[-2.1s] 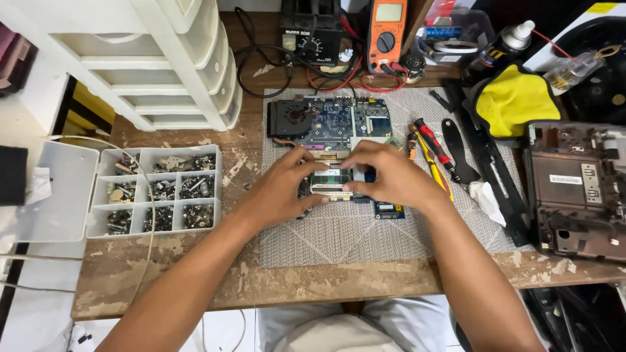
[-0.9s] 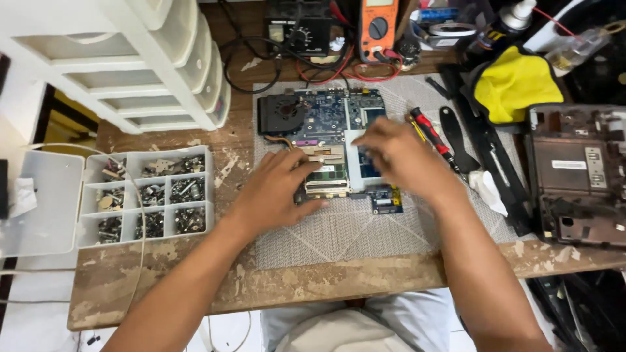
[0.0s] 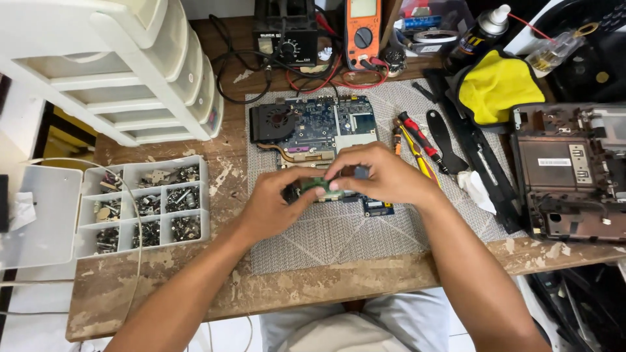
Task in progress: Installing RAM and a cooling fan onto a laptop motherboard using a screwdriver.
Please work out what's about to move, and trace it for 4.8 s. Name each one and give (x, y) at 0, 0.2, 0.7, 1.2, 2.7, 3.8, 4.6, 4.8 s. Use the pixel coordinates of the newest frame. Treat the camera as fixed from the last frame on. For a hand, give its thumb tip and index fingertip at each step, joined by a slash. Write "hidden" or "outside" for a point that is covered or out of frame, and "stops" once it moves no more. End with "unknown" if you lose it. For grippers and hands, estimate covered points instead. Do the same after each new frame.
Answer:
green RAM module: (315, 185) (312, 179) (302, 171) (297, 171) (297, 164) (293, 159) (306, 170) (301, 167)
small yellow-handled brush: (417, 154) (423, 164) (431, 177) (424, 173) (322, 167) stops
left hand: (322, 193)/(327, 174) (312, 185)/(314, 176) (305, 181)/(288, 143) (298, 173)/(296, 150) (295, 168)/(292, 160) (289, 163)/(286, 156) (306, 176)/(304, 164) (299, 171)/(296, 161)
right hand: (332, 182)/(322, 179) (378, 131)/(373, 136) (410, 152)/(412, 138) (414, 149)/(414, 135) (330, 161)/(336, 168) stops

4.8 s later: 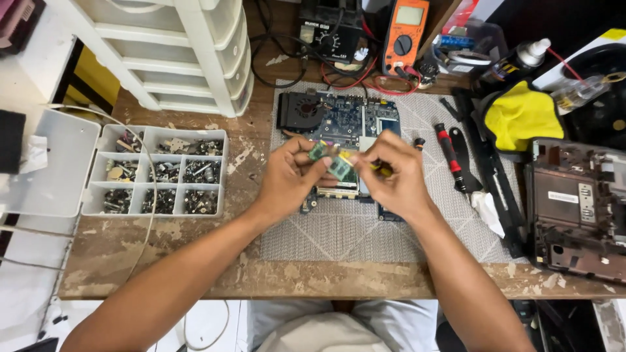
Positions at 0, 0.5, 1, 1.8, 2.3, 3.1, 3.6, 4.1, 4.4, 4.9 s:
green RAM module: (331, 161) (319, 150) (318, 149) (318, 146) (325, 155) (321, 170) (323, 173) (334, 171) (342, 170) (338, 158)
small yellow-handled brush: (367, 162) (374, 161) (373, 158) (382, 150) (385, 147) (364, 178) (361, 177) (364, 165) (369, 162) (381, 161)
left hand: (328, 165)/(325, 155) (316, 153)/(313, 145) (316, 151)/(313, 144) (313, 149)/(310, 142) (324, 160)/(331, 149) (321, 163)/(328, 150) (329, 165)/(332, 150) (329, 163)/(334, 146) (326, 161)/(329, 153) (319, 156)/(322, 146)
right hand: (357, 157)/(362, 166) (361, 156)/(369, 167) (360, 154)/(368, 163) (371, 141)/(377, 147) (377, 136)/(375, 140) (347, 178)/(353, 183) (345, 175)/(351, 183) (351, 162)/(356, 171) (351, 156)/(361, 171) (366, 152)/(374, 167)

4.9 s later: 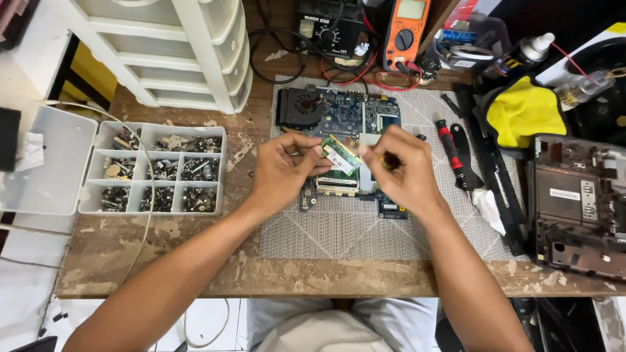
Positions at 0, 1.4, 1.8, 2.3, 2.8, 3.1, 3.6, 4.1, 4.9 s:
green RAM module: (339, 155) (340, 161) (342, 165) (336, 155) (339, 159) (339, 176) stops
small yellow-handled brush: (382, 158) (378, 161) (391, 141) (447, 182) (447, 165) stops
left hand: (320, 153)/(323, 143) (323, 156)/(325, 145) (324, 159)/(328, 148) (316, 151)/(321, 141) (318, 154)/(328, 146) (326, 169)/(339, 155) (329, 171)/(339, 169) (329, 168)/(339, 166) (333, 195)/(334, 171)
right hand: (368, 150)/(375, 165) (355, 156)/(366, 170) (382, 131)/(388, 143) (436, 132)/(447, 126) (358, 165)/(348, 157) (351, 178)/(346, 172) (350, 179)/(353, 175) (351, 174)/(355, 173) (355, 198)/(356, 178)

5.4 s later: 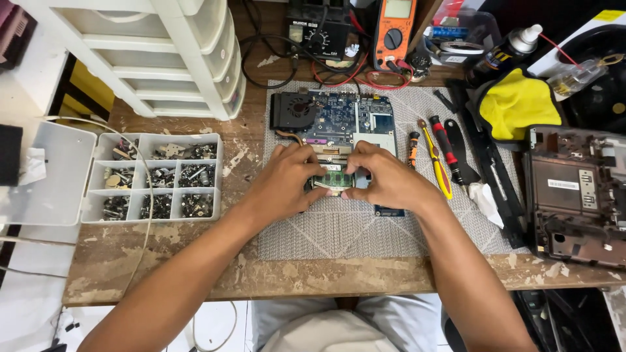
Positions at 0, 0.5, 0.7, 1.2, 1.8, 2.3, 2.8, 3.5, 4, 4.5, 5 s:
left hand: (325, 193)/(325, 177) (332, 199)/(324, 175) (306, 168)/(312, 161) (289, 158)/(306, 153) (280, 158)/(297, 153) (292, 166)/(306, 159) (290, 165)/(301, 157) (287, 157)/(296, 151) (296, 172)/(308, 170) (296, 174)/(310, 168) (295, 170)/(306, 164)
right hand: (350, 195)/(347, 179) (351, 190)/(346, 176) (357, 169)/(347, 161) (341, 178)/(335, 171) (353, 168)/(331, 165) (354, 169)/(333, 171) (337, 166)/(331, 170) (291, 228)/(287, 228) (343, 201)/(324, 199) (346, 186)/(337, 184) (353, 171)/(358, 170)

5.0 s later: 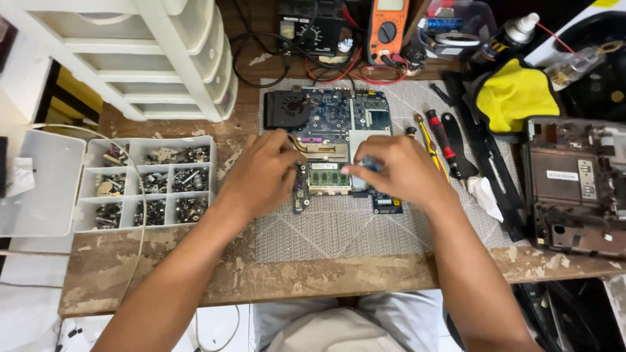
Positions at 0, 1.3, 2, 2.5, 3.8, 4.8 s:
small yellow-handled brush: (430, 147) (321, 174) (329, 171) (317, 177) (282, 188) (328, 219)
left hand: (289, 169)/(300, 163) (275, 171)/(286, 157) (263, 161)/(280, 149) (264, 161)/(281, 152) (291, 203)/(295, 183) (285, 200)/(297, 189)
right hand: (348, 169)/(354, 167) (326, 176)/(321, 180) (328, 172)/(326, 174) (315, 179)/(313, 180) (291, 166)/(305, 179) (338, 224)/(326, 223)

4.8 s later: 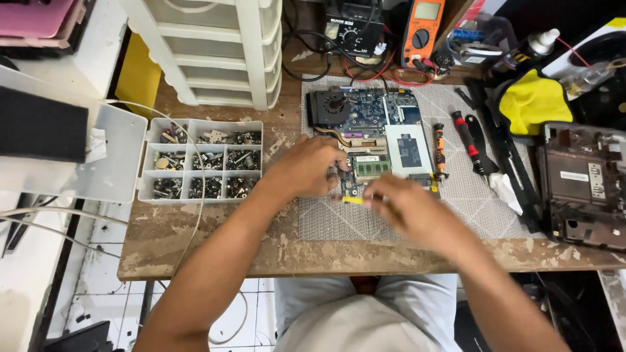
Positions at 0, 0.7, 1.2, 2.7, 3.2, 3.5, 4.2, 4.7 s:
small yellow-handled brush: (370, 201) (397, 205) (437, 119) (440, 161) (446, 169) stops
orange and black screwdriver: (440, 152) (440, 152) (440, 152) (477, 175) (496, 162) (512, 151) stops
red and black screwdriver: (468, 141) (468, 141) hidden (492, 118) (513, 121) stops
left hand: (329, 183)/(340, 173) (336, 164)/(347, 163) (353, 179)/(350, 173) (300, 106)/(299, 103) (301, 136)/(301, 134) (301, 141)/(297, 137) (326, 140)/(326, 137) (338, 155)/(337, 153)
right hand: (381, 205)/(368, 204) (395, 213)/(392, 204) (435, 124)/(438, 114) (439, 144)/(443, 125) (431, 146)/(427, 132) (438, 142)/(435, 128) (398, 167)/(385, 168) (392, 166)/(386, 167)

